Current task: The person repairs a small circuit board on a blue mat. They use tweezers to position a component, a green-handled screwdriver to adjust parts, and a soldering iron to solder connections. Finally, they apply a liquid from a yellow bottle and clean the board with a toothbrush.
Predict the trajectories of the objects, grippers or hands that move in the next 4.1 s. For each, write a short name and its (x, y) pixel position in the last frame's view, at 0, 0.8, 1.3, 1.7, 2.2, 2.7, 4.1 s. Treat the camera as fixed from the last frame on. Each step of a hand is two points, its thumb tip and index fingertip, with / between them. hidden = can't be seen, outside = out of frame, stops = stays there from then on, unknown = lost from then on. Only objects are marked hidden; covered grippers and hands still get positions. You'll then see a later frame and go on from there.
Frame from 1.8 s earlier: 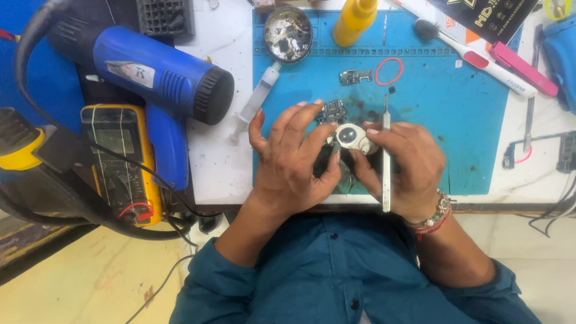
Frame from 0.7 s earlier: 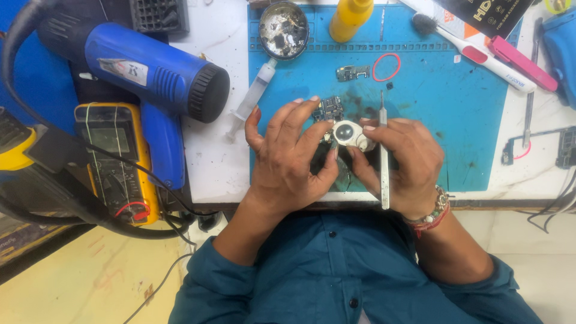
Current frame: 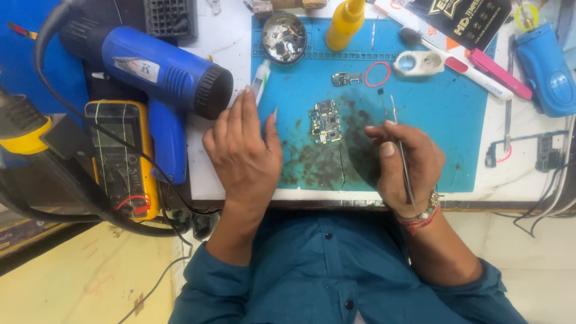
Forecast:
metal tweezers: (401, 153) (394, 141) (392, 140) (393, 140) (392, 140) (392, 139) (379, 164)
white and green paste tube: (259, 84) (305, 122) (308, 125) (309, 126) (309, 126) (309, 125) (251, 91)
left hand: (273, 117)/(247, 89) (292, 136)/(298, 110) (291, 136)/(298, 112) (291, 135)/(301, 114) (287, 137)/(301, 113) (287, 140)/(302, 113) (322, 148)/(320, 131)
right hand: (387, 141)/(388, 122) (371, 136)/(367, 119) (370, 134)/(364, 119) (368, 134)/(363, 119) (369, 134)/(364, 120) (373, 133)/(367, 119) (358, 148)/(357, 140)

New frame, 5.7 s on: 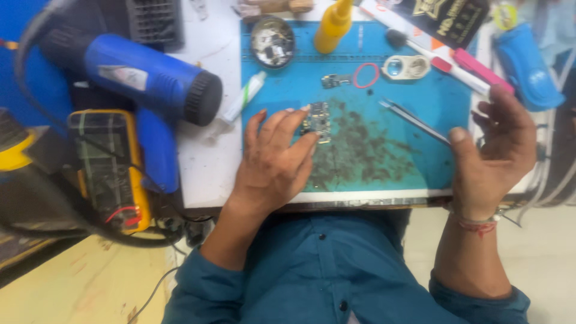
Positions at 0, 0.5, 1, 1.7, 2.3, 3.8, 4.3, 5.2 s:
green-handled soldering iron: hidden hidden (519, 81) (385, 163) (382, 162) stops

